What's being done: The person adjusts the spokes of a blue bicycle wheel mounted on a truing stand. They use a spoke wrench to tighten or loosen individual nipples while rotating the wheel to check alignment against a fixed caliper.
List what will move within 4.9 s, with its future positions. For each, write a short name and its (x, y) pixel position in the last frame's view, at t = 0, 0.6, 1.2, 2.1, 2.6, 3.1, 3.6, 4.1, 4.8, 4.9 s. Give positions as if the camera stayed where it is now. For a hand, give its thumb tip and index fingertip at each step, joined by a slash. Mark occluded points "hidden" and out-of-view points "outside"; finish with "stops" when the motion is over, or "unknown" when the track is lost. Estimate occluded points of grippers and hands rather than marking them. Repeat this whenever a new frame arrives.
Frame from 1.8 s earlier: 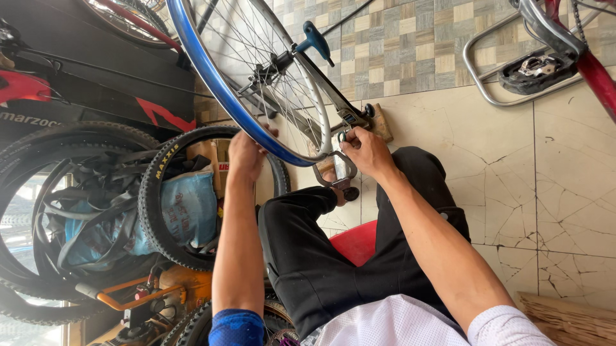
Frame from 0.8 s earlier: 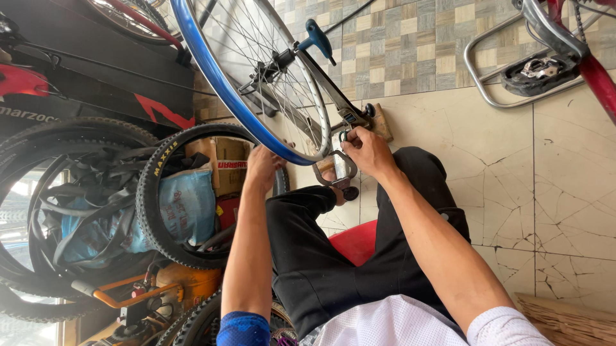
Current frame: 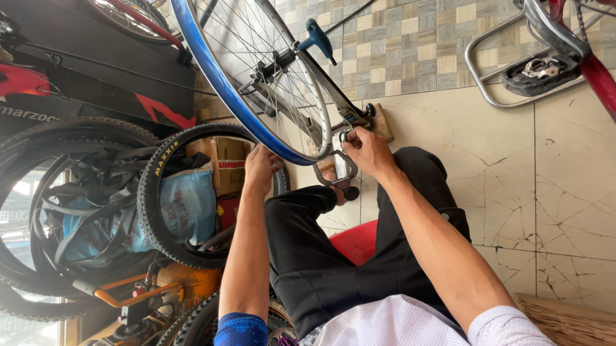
left hand: (266, 137)/(277, 144) (216, 101)/(241, 107) (267, 129)/(275, 134) (247, 122)/(268, 134) (266, 128)/(279, 136) (200, 94)/(234, 99) (239, 127)/(262, 133) (243, 130)/(266, 138) (241, 119)/(265, 116) (229, 112)/(261, 111)

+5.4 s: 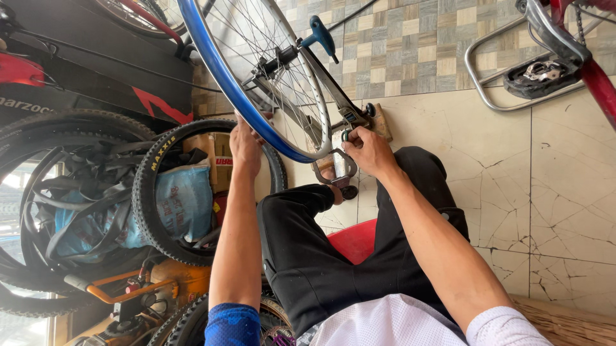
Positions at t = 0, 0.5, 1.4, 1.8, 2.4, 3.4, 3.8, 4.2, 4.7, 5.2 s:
blue-rimmed bicycle wheel: (261, 66) (262, 66) (260, 66) (261, 66) (260, 65) (261, 65) (261, 66) (259, 68) (269, 79) (272, 84)
small round spoke wrench: (346, 136) (346, 135) (345, 136) (347, 136) (346, 136) (346, 136) (345, 136) (342, 136) (329, 144) (326, 151)
left hand: (237, 110)/(268, 116) (241, 115)/(263, 121) (275, 130)/(284, 128) (221, 103)/(250, 104) (234, 119)/(257, 120) (274, 128)/(289, 133) (283, 132)/(306, 145) (288, 136)/(307, 148) (314, 146)/(318, 144) (322, 141)/(318, 140)
right hand: (344, 144)/(350, 142) (344, 144)/(351, 142) (344, 145)/(351, 142) (345, 145)/(351, 143) (344, 144)/(351, 142) (345, 145)/(351, 142) (344, 146)/(350, 143) (339, 145)/(347, 143) (328, 148)/(335, 147) (327, 151)/(329, 149)

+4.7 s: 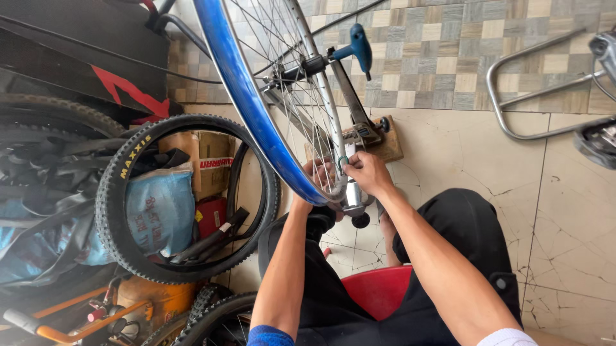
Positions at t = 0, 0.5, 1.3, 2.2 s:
left hand: (328, 164)/(330, 160) (337, 159)/(330, 154) (341, 163)/(331, 176) (333, 167)/(333, 173)

